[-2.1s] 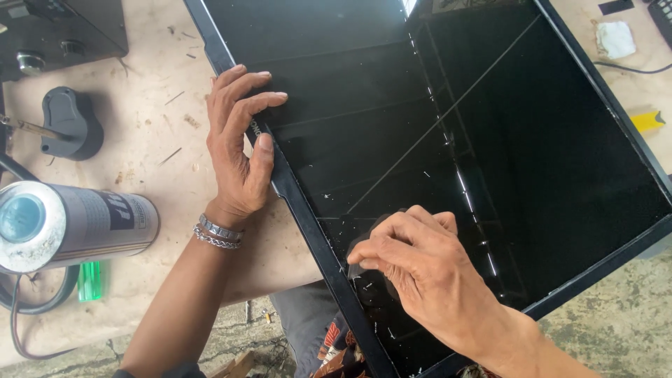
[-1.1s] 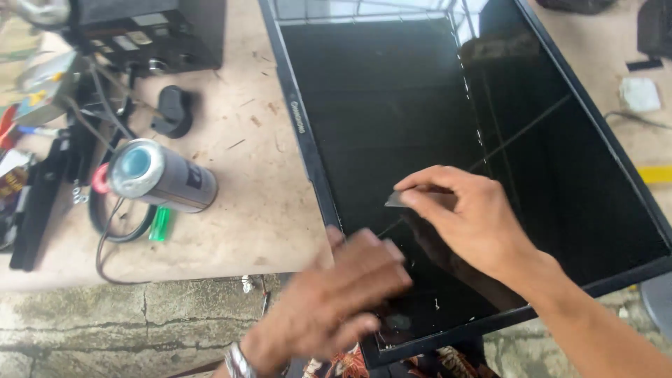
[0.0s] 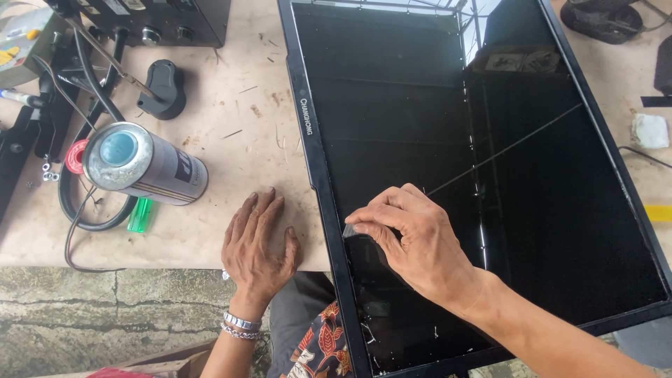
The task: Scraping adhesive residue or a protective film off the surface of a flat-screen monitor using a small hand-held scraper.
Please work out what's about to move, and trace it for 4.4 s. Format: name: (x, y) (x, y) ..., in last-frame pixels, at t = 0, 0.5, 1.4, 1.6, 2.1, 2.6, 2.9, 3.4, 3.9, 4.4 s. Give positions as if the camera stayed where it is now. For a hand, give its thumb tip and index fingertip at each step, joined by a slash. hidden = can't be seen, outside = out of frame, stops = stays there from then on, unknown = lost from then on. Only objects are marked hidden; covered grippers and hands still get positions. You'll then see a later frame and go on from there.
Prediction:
black flat-screen monitor: (468, 149) (468, 149) (468, 149) (468, 149) (468, 149) (468, 149) (468, 149) (468, 149) (458, 152) (453, 146)
small metal scraper blade: (351, 230) (360, 282) (363, 286) (370, 309) (373, 317) (381, 346) (421, 355) (438, 342) (364, 267) (347, 250)
left hand: (289, 227)/(283, 198) (290, 228)/(283, 200) (290, 226)/(284, 199) (290, 226)/(286, 200) (292, 227)/(288, 201) (293, 229)/(287, 202) (323, 310)/(315, 261) outside/(391, 318) (303, 177)/(321, 136) (299, 174)/(317, 133)
right hand: (356, 223)/(348, 223) (364, 282)/(356, 270) (372, 284)/(363, 272) (378, 307)/(366, 292) (381, 314)/(372, 303) (388, 340)/(378, 329) (432, 348)/(421, 340) (457, 357)/(450, 340) (368, 283)/(371, 261) (347, 262)/(351, 244)

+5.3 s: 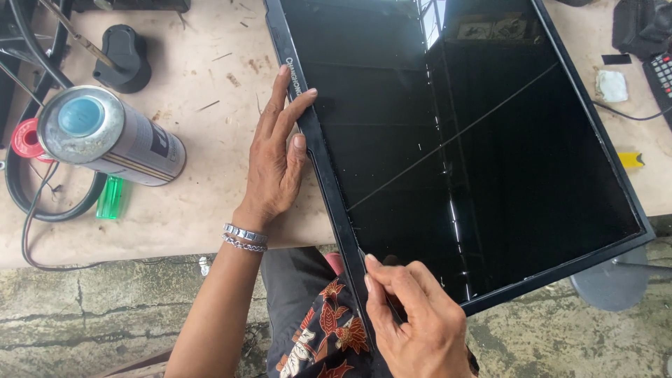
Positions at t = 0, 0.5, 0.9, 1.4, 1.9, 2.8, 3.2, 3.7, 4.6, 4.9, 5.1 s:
black flat-screen monitor: (443, 107) (447, 109) (461, 114) (474, 100) (402, 69) (390, 82) (390, 82) (390, 82) (390, 82) (390, 82) (395, 73)
small metal scraper blade: (364, 258) (374, 272) (428, 254) (377, 202) (314, 160) (277, 178) (273, 172) (270, 182) (275, 185) (308, 164) (313, 160)
left hand: (299, 135)/(315, 94) (300, 136)/(316, 93) (334, 232)/(346, 189) (434, 355)/(337, 249) (303, 329)/(256, 262) (215, 189)/(215, 172) (212, 191)/(213, 174) (215, 194)/(213, 174) (213, 198)/(210, 181) (214, 194)/(214, 176) (268, 243)/(276, 187)
right hand: (368, 280)/(368, 262) (382, 291)/(386, 271) (443, 274)/(441, 246) (392, 197)/(377, 193) (328, 161)/(316, 149) (287, 179)/(277, 171) (287, 170)/(278, 162) (282, 183)/(273, 178) (287, 191)/(276, 178) (319, 172)/(312, 149) (323, 167)/(311, 157)

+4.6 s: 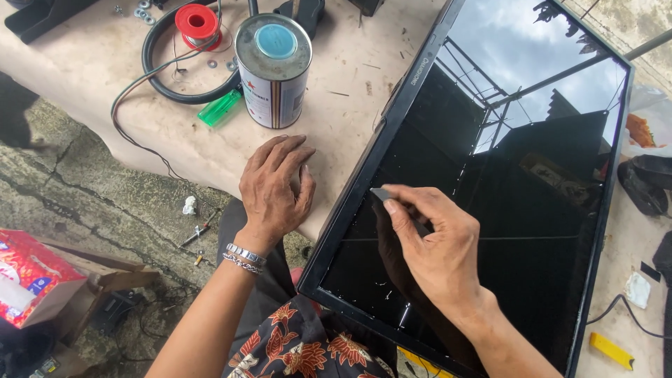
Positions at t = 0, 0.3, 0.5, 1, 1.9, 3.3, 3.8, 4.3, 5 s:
black flat-screen monitor: (485, 172) (485, 172) (497, 170) (505, 193) (500, 174) (499, 192) (498, 193) (496, 195) (496, 198)
small metal scraper blade: (380, 194) (409, 195) (420, 196) (389, 191) (373, 212) hidden hidden hidden (536, 187)
left hand: (304, 167)/(312, 152) (308, 164)/(319, 151) (361, 239)/(385, 197) (354, 310)/(354, 211) (346, 277)/(343, 210) (362, 229)/(370, 222) (366, 225)/(370, 219) (376, 207)/(378, 199) (360, 215)/(355, 191)
right hand: (387, 206)/(385, 189) (416, 208)/(419, 185) (426, 207)/(420, 192) (395, 198)/(390, 187) (390, 212)/(380, 208) (392, 200)/(377, 212) (388, 202)/(381, 214) (397, 184)/(394, 196) (551, 209)/(552, 191)

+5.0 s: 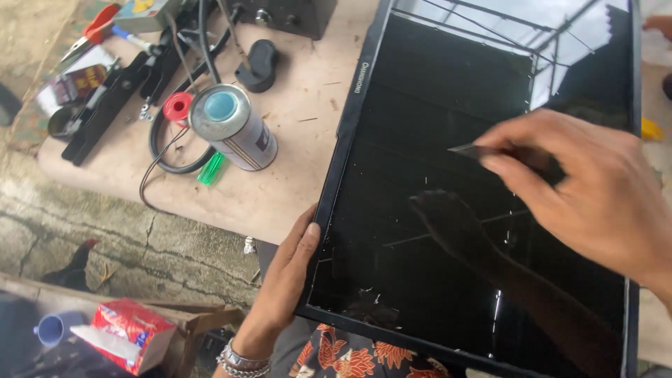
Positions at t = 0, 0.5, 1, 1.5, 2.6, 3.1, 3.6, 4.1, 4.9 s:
black flat-screen monitor: (491, 163) (524, 193) (520, 189) (519, 182) (513, 185) (525, 190) (536, 196) (540, 206) (538, 212)
small metal scraper blade: (467, 151) (412, 296) (404, 255) (395, 245) (392, 294) (414, 276) (403, 226) (400, 260) (410, 303)
left hand: (314, 224)/(323, 201) (372, 286)/(365, 240) (383, 180)/(373, 136) (382, 180)/(373, 136) (381, 176)/(372, 133) (380, 179)/(371, 135) (380, 181)/(371, 138) stops
right hand: (489, 168)/(485, 150) (413, 313)/(422, 295) (400, 267)/(408, 250) (388, 264)/(395, 249) (387, 320)/(392, 303) (432, 291)/(430, 272) (407, 232)/(403, 216) (409, 266)/(397, 251) (417, 313)/(410, 292)

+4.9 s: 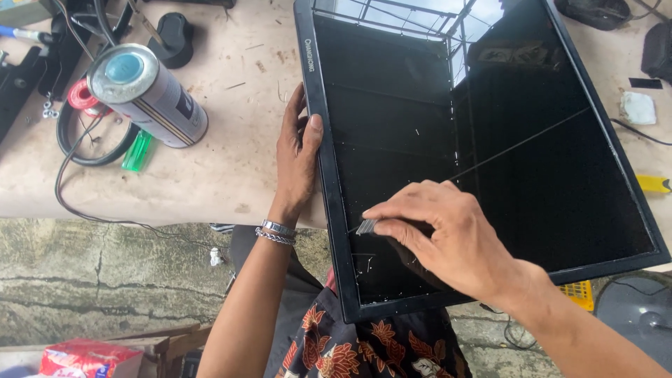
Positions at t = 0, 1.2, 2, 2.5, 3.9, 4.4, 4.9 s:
black flat-screen monitor: (467, 113) (449, 109) (484, 123) (487, 125) (486, 125) (476, 121) (456, 129)
small metal scraper blade: (366, 227) (369, 270) (368, 298) hidden (355, 219) (388, 273) (376, 303)
left hand: (315, 118)/(303, 84) (302, 149)/(294, 118) (352, 315)/(337, 287) (369, 304)/(348, 287) (344, 271)/(338, 255) (351, 232)/(348, 191) (341, 234)/(342, 193)
right hand: (375, 234)/(365, 215) (398, 271)/(374, 262) (365, 277)/(365, 291) (369, 247)/(366, 288) (374, 162)/(356, 206) (402, 290)/(387, 259) (395, 317)/(386, 309)

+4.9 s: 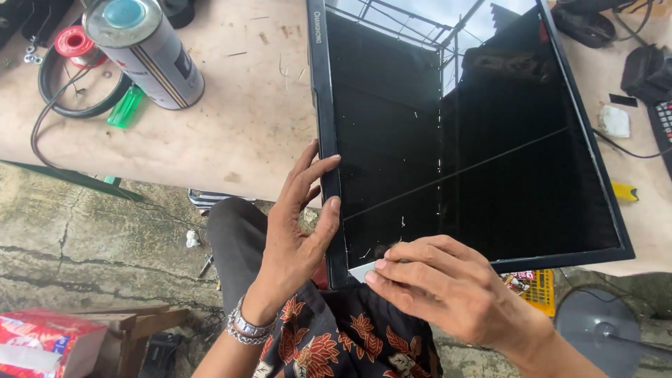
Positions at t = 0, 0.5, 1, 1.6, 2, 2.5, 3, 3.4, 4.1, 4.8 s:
black flat-screen monitor: (457, 105) (456, 107) (453, 106) (435, 102) (423, 106) (434, 102) (438, 101) (445, 98) (451, 92) (432, 104)
small metal scraper blade: (363, 272) (363, 270) (363, 261) (360, 257) (383, 186) (380, 183) (377, 182) (345, 181) (362, 230) (355, 266)
left hand: (336, 200)/(339, 161) (335, 202)/(339, 163) (335, 201)/(337, 163) (333, 200)/(335, 163) (330, 201)/(333, 162) (333, 201)/(336, 164) (334, 200)/(337, 162) (333, 200)/(338, 162) (318, 217)/(338, 194) (306, 230)/(338, 233)
right hand: (380, 288)/(373, 277) (379, 287)/(373, 277) (379, 268)/(372, 250) (377, 262)/(373, 250) (364, 245)/(346, 254) (360, 255)/(348, 259) (359, 257)/(349, 260) (345, 249)/(340, 256) (388, 236)/(364, 213) (362, 280)/(357, 260)

